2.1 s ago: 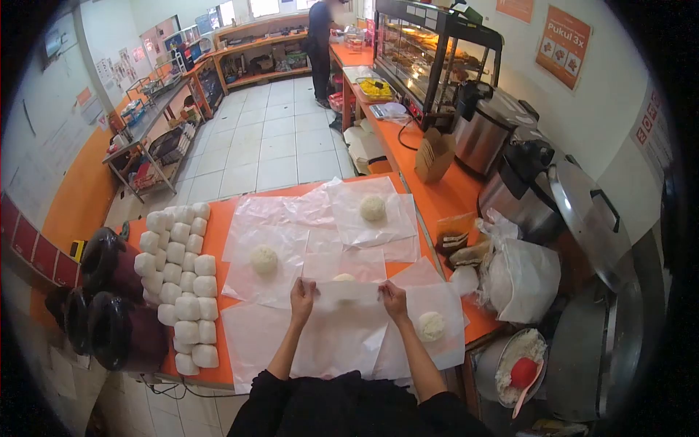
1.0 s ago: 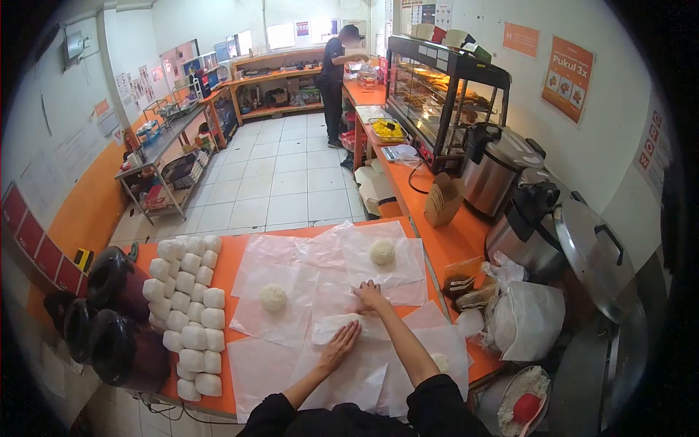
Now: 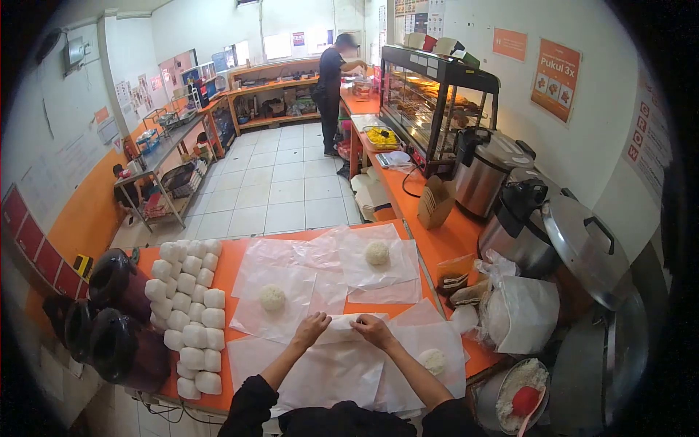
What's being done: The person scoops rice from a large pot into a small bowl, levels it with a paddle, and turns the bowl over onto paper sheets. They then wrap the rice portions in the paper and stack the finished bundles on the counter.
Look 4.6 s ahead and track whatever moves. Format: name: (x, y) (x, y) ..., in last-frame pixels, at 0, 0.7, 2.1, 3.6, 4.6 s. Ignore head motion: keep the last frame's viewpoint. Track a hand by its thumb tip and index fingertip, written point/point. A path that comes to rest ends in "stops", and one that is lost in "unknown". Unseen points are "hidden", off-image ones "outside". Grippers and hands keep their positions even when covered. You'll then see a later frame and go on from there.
rice portion in white paper wrapper: (342, 323) (351, 324) (345, 330) (334, 338) (257, 375)
left hand: (322, 327)/(325, 322) (343, 324)/(346, 317) (328, 336)/(330, 334) (341, 339)/(341, 323) (240, 378)/(252, 372)
right hand: (356, 328)/(352, 325) (358, 327)/(354, 317) (361, 335)/(361, 329) (357, 340)/(350, 335) (253, 384)/(265, 363)

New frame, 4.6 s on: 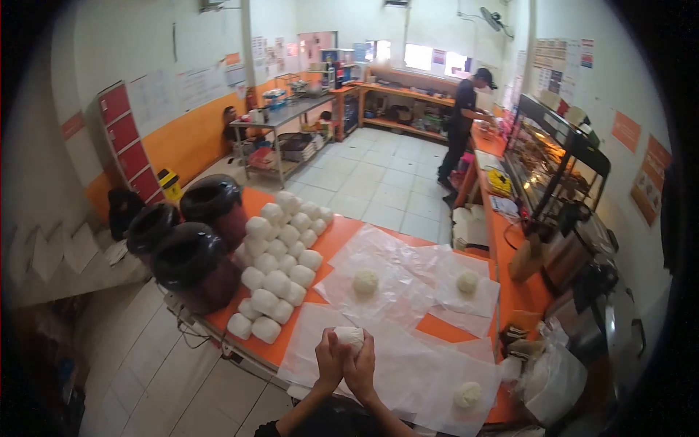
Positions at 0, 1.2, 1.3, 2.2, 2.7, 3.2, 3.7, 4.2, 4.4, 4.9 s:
rice portion in white paper wrapper: (348, 338) (287, 265) stops
rice portion in white paper wrapper: (365, 284) (365, 284) (365, 284) (365, 282) (368, 291) (369, 299) (372, 295) (372, 293) (367, 294) (366, 293)
left hand: (336, 334)/(341, 334) (260, 353)/(261, 356) (275, 357)/(278, 352) (337, 372)/(342, 357) (344, 335)/(343, 309) (339, 319)/(338, 317) (342, 284)/(340, 290) (363, 295)/(364, 284) (375, 309)/(378, 292) (374, 309)/(376, 290)
right hand: (344, 344)/(360, 330) (304, 255)/(306, 254) (314, 275)/(314, 274) (354, 312)/(356, 313) (375, 318)/(375, 320) (386, 333)/(386, 322) (402, 292)/(399, 295) (383, 282)/(387, 273) (370, 285)/(370, 266) (371, 277)/(371, 275)

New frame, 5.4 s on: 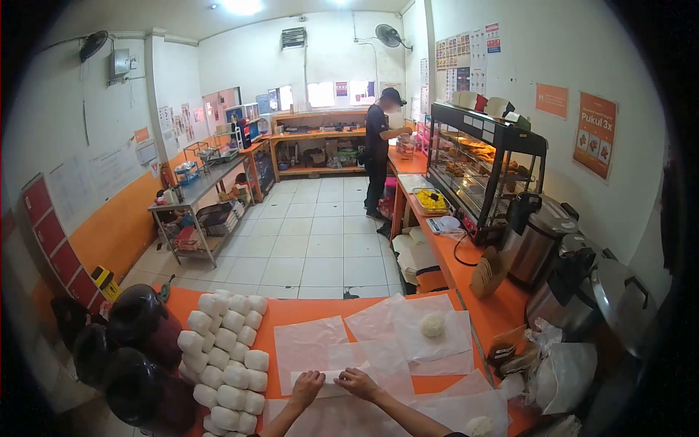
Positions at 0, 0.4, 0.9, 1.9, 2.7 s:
rice portion in white paper wrapper: (331, 380) (334, 380) (330, 384) (335, 395) (337, 398)
left hand: (319, 384)/(320, 379) (333, 374)/(331, 371) (317, 386)/(316, 380) (320, 402)/(319, 397) (325, 398)/(328, 390)
right hand: (341, 385)/(336, 382) (345, 391)/(338, 389) (351, 382)/(348, 376) (353, 403)/(353, 398) (349, 396)/(348, 390)

